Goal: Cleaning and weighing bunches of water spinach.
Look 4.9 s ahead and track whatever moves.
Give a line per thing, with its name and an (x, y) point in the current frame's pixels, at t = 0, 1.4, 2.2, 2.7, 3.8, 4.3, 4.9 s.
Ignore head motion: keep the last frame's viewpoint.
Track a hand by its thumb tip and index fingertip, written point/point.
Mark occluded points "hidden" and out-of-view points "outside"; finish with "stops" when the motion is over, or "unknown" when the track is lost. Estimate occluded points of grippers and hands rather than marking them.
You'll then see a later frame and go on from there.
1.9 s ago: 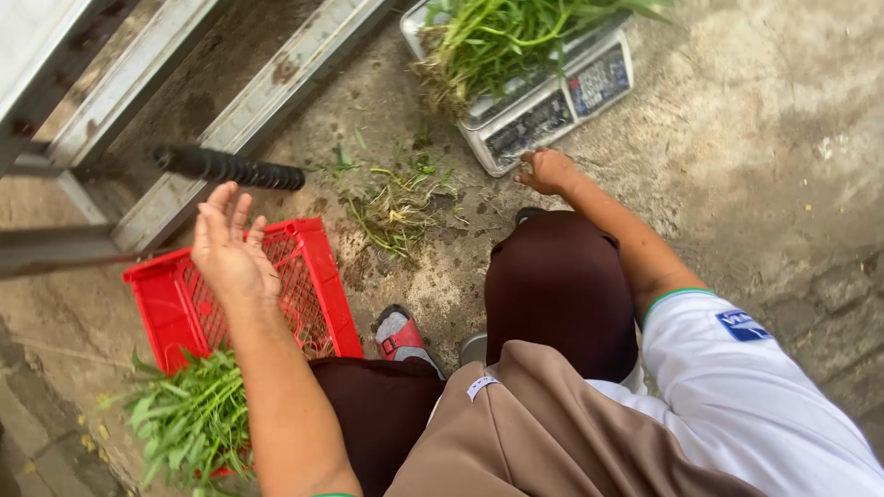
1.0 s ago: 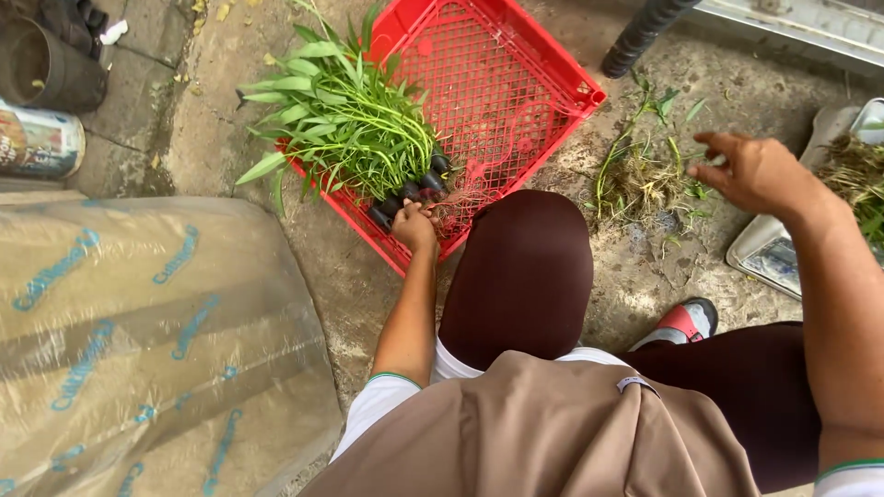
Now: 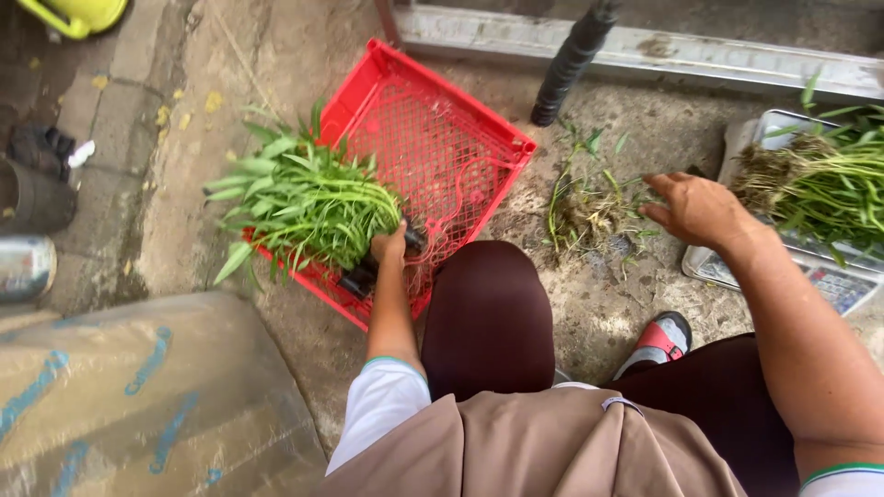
large water spinach bunch: (325, 204) (490, 91) (475, 106) (492, 102) (484, 104) (484, 119) (531, 77)
black plastic net pot: (383, 248) (608, 124) (561, 123) (557, 122) (566, 115) (554, 115) (591, 120)
left hand: (405, 221)/(392, 234) (577, 74)/(581, 82) (524, 71)/(541, 96) (525, 70)/(545, 92) (524, 65)/(548, 89) (514, 76)/(541, 92) (557, 54)/(577, 86)
right hand: (640, 209)/(647, 174) (644, 136)/(649, 93) (609, 171)/(665, 114) (614, 174)/(663, 153) (632, 181)/(682, 100) (652, 155)/(662, 117) (648, 143)/(659, 161)

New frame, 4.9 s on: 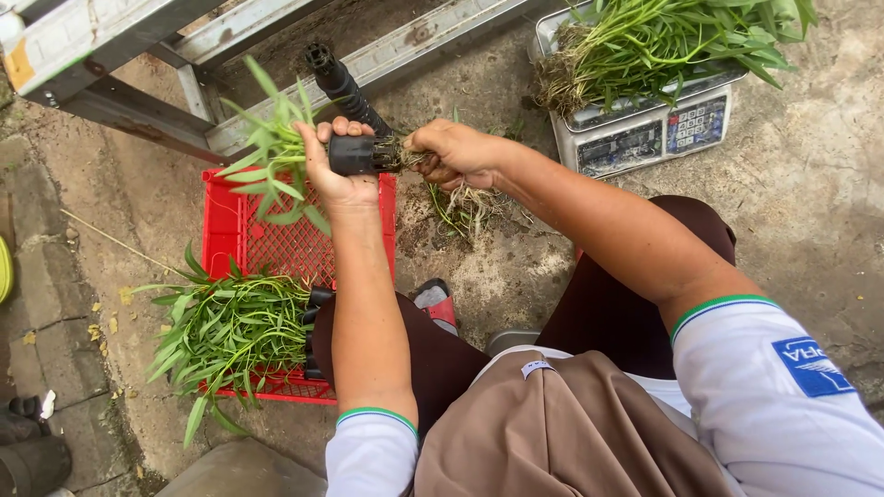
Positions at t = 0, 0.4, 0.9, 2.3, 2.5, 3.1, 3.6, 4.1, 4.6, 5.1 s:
large water spinach bunch: (280, 155) (270, 175) (281, 179) (281, 157) (236, 167) (212, 194) (200, 191) (221, 73) (415, 21) (492, 4)
black plastic net pot: (355, 155) (359, 154) (358, 156) (384, 154) (396, 136) (327, 45) (324, 55) (329, 49) stops
left hand: (288, 126)/(323, 139) (289, 133)/(325, 144) (290, 137)/(323, 145) (306, 128)/(342, 138) (251, 132)/(291, 136) (221, 154)/(249, 154) (224, 148)/(253, 148) (328, 113)/(326, 122) (457, 132)/(438, 120) (457, 127)/(466, 129)
right hand: (409, 146)/(424, 155) (409, 182)/(392, 121) (424, 162)/(413, 136) (409, 138)/(394, 127) (404, 142)/(412, 125) (330, 64)/(327, 25) (332, 81)/(316, 28) (357, 63)/(381, 72) (422, 122)/(410, 111) (484, 43)/(471, 68)

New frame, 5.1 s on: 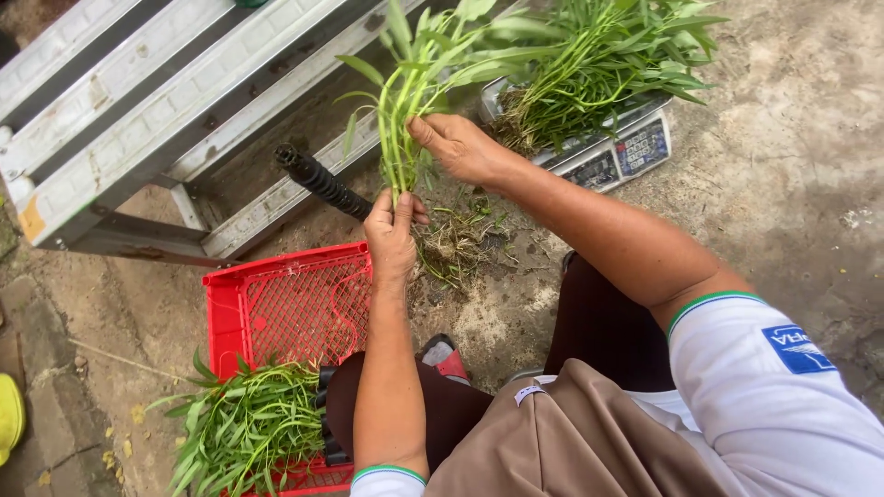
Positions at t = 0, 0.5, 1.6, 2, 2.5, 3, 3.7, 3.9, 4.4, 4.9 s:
large water spinach bunch: (414, 90) (361, 88) (474, 0) (598, 25) (604, 67) (574, 65) (553, 83) stops
left hand: (408, 193)/(417, 193) (389, 183)/(395, 191) (394, 179)/(388, 171) (389, 184)/(386, 180) (393, 185)/(391, 179) (397, 184)/(393, 178) (394, 183)/(390, 176) (394, 181)/(391, 175) (391, 184)/(388, 178) (382, 186)/(381, 181)
right hand: (410, 125)/(409, 143) (380, 188)/(413, 111) (445, 76)/(444, 71) (563, 28)/(555, 32) (558, 83)/(562, 94) (560, 78)/(615, 58) (585, 58)/(613, 60) (575, 66)/(622, 56) (592, 89)/(621, 72) (583, 74)/(604, 74)

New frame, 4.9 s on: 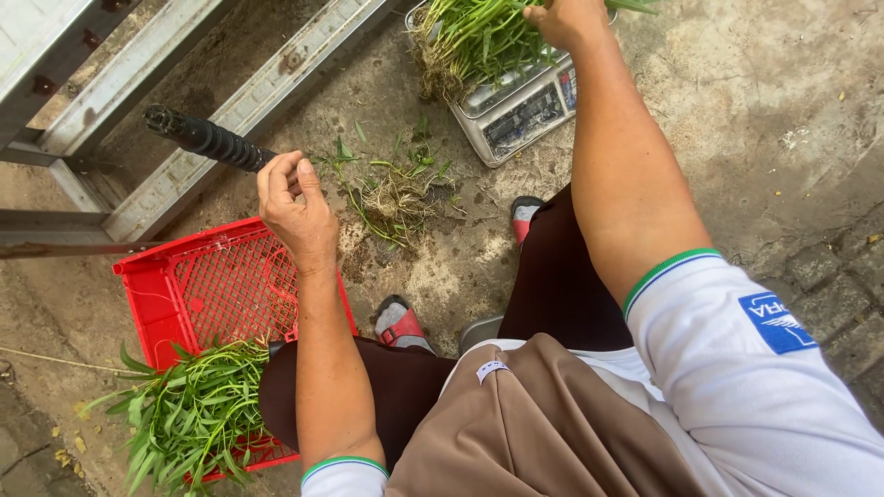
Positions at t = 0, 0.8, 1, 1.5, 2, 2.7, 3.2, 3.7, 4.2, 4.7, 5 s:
small water spinach bunch: hidden hidden hidden (224, 447) (222, 432) (123, 447) (110, 260) (200, 248) (226, 227) (185, 253) (202, 257)
black plastic net pot: hidden hidden hidden (292, 427) (292, 417) (205, 401) (247, 239) (289, 222) (287, 219) (268, 226) (301, 226)
left hand: (302, 161)/(301, 155) (247, 372)/(260, 370) (297, 360)/(308, 357) (276, 432)/(277, 433) (287, 401)/(285, 422) (193, 398)/(167, 396) (189, 233)/(197, 213) (221, 222)/(250, 206) (241, 213)/(259, 200) (196, 244)/(227, 230) (221, 238)/(250, 210)
right hand: (524, 11)/(547, 11) (432, 81)/(444, 59) (390, 161)/(392, 130) (400, 169)/(401, 137) (404, 173)/(403, 142) (384, 188)/(380, 158) (296, 280)/(255, 207) (336, 223)/(327, 199) (335, 227)/(353, 235) (364, 249)/(349, 212) (320, 254)/(307, 201)

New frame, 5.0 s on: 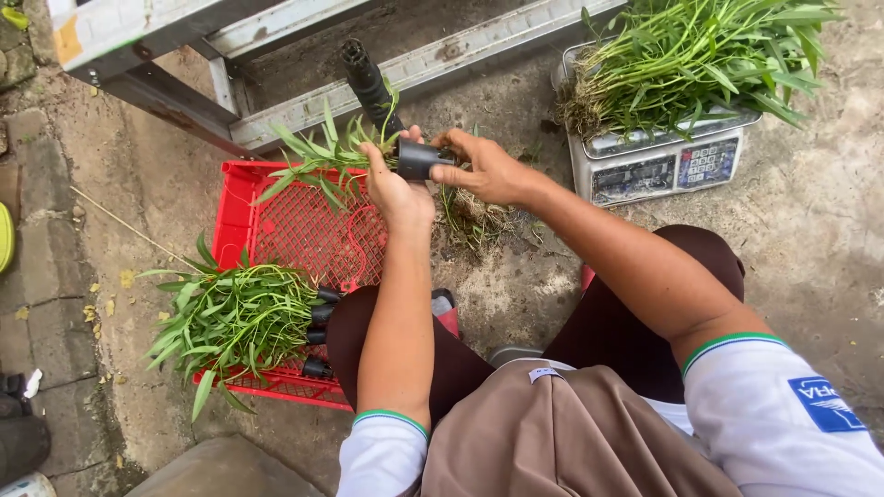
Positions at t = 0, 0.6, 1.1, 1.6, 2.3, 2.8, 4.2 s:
small water spinach bunch: (331, 156) (258, 204) (263, 190) (272, 168) (358, 129) (383, 122) (681, 81)
black plastic net pot: (423, 160) (362, 58) (360, 76) (362, 57) stops
left hand: (356, 145)/(385, 134) (271, 184)/(293, 169) (283, 170)/(309, 164) (306, 158)/(332, 147) (426, 154)/(434, 137) (451, 155)/(456, 135) (460, 152)/(460, 141)
right hand: (432, 186)/(433, 144) (365, 63)/(351, 16) (357, 90)/(339, 44) (376, 109)/(383, 97) (447, 176)/(455, 168) (455, 172)/(456, 162) (640, 81)/(650, 110)

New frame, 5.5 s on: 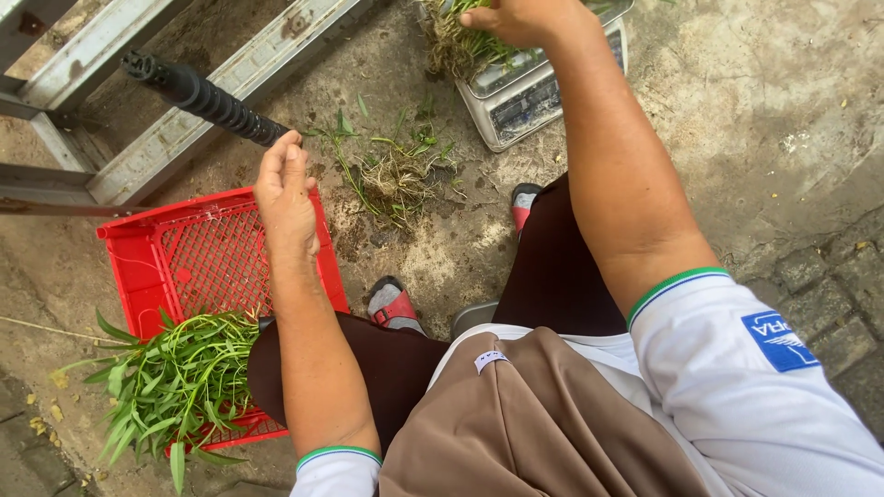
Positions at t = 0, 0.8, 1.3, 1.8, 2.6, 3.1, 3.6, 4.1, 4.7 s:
left hand: (295, 148)/(298, 134) (307, 158)/(309, 148) (311, 163)/(310, 154) (326, 158)/(323, 154) (325, 156)/(323, 152) (308, 161)/(308, 150) (328, 166)/(317, 157) (276, 129)/(266, 114) (220, 150)/(231, 130)
right hand: (463, 19)/(489, 18) (484, 31)/(485, 20) (533, 140)/(511, 113) (531, 143)/(510, 112) (516, 155)/(509, 134) (526, 135)/(533, 116) (389, 107)/(383, 78) (395, 141)/(378, 111) (405, 135)/(395, 98)

